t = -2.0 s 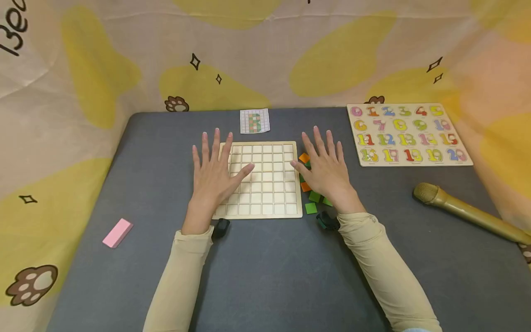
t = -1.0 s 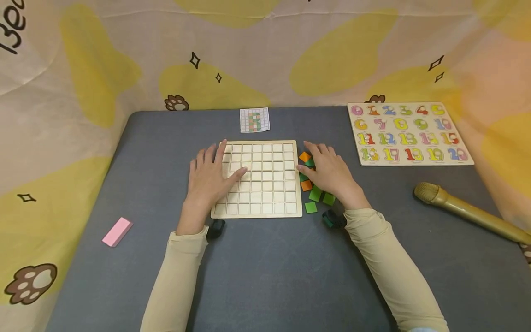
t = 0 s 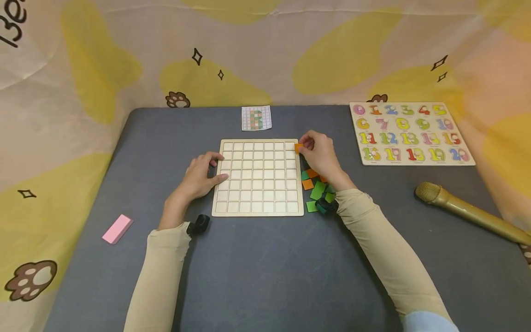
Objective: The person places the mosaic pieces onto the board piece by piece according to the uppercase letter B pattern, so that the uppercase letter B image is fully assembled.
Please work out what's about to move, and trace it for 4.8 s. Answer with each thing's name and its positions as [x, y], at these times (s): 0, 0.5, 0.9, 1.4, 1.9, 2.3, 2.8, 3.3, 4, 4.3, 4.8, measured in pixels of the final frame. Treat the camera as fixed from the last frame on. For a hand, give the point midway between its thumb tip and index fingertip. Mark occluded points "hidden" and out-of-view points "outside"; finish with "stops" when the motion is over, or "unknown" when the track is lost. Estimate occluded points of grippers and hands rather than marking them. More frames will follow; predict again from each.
orange square tile: [299, 148] [262, 151] [249, 153] stops
light green square tile: hidden [323, 159] [323, 159] [323, 159] [323, 159] [323, 159] [323, 159] [322, 160] [296, 144] [274, 150] [259, 154]
right hand: [296, 147] [260, 148] [247, 151] [244, 152] [246, 154] [271, 152] [311, 151] [320, 160] [295, 143] [273, 147] [257, 151]

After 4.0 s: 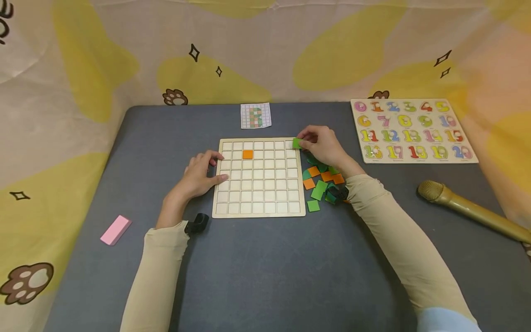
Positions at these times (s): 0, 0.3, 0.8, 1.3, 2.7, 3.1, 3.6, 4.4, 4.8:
light green square tile: [296, 143] [274, 148] [259, 153] stops
dark green quarter-circle tile: [312, 159] [312, 159] [312, 159] [312, 159] [311, 161] [297, 153] [276, 157] [268, 154] [268, 154]
right hand: [295, 141] [273, 146] [257, 149] [257, 151] [309, 159] [295, 153] [276, 157] [268, 155] [270, 155]

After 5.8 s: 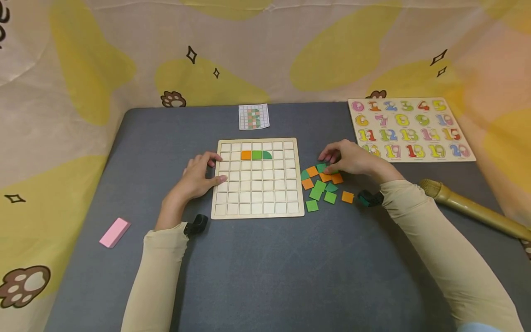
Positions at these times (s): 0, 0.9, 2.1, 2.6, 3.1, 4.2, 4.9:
light green square tile: [331, 169] [322, 160] [249, 162] stops
orange square tile: [312, 172] [312, 172] [312, 172] [312, 172] hidden [313, 168] [280, 162]
right hand: [318, 166] [316, 162] [247, 160] [244, 162] [265, 158] [310, 169] [278, 160]

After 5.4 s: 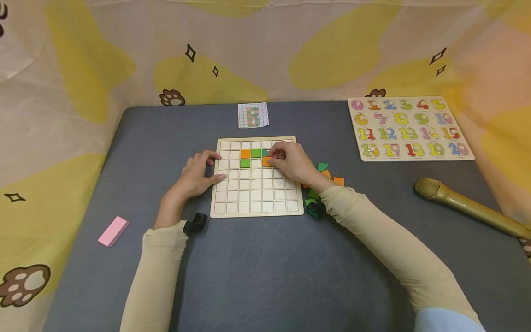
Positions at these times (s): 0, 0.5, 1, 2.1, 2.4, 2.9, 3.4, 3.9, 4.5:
orange square tile: [327, 173] [327, 173] [327, 173] [327, 173] [326, 176] [323, 174] [315, 172] [303, 163] [248, 172]
right hand: [265, 160] [265, 162] [282, 163] [317, 173] [318, 174] [316, 172] [313, 174] [299, 164] [249, 171]

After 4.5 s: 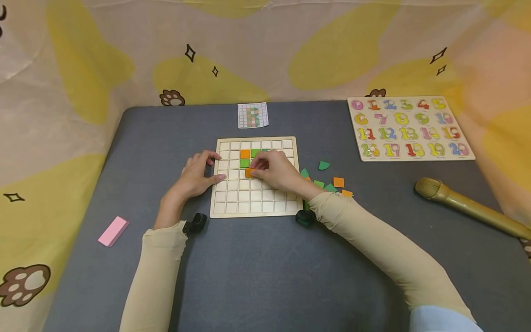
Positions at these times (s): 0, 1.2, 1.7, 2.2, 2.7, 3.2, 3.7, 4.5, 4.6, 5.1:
light green square tile: hidden hidden [317, 184] [306, 175] [284, 172] [261, 172] [255, 174] stops
right hand: [248, 171] [276, 169] [312, 183] [302, 178] [281, 170] [258, 170] [254, 171] [299, 168] [301, 171] [296, 164]

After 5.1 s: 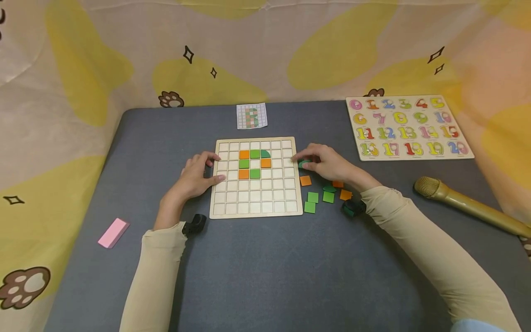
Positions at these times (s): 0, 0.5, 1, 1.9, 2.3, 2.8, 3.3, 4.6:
dark green quarter-circle tile: [301, 165] [277, 166] [265, 173] stops
light green square tile: [313, 196] [313, 196] [313, 196] [313, 196] [313, 196] [312, 196] [312, 196] [243, 185]
right hand: [295, 164] [274, 167] [263, 171] [278, 164] [310, 167] [312, 194] [308, 196] [242, 182]

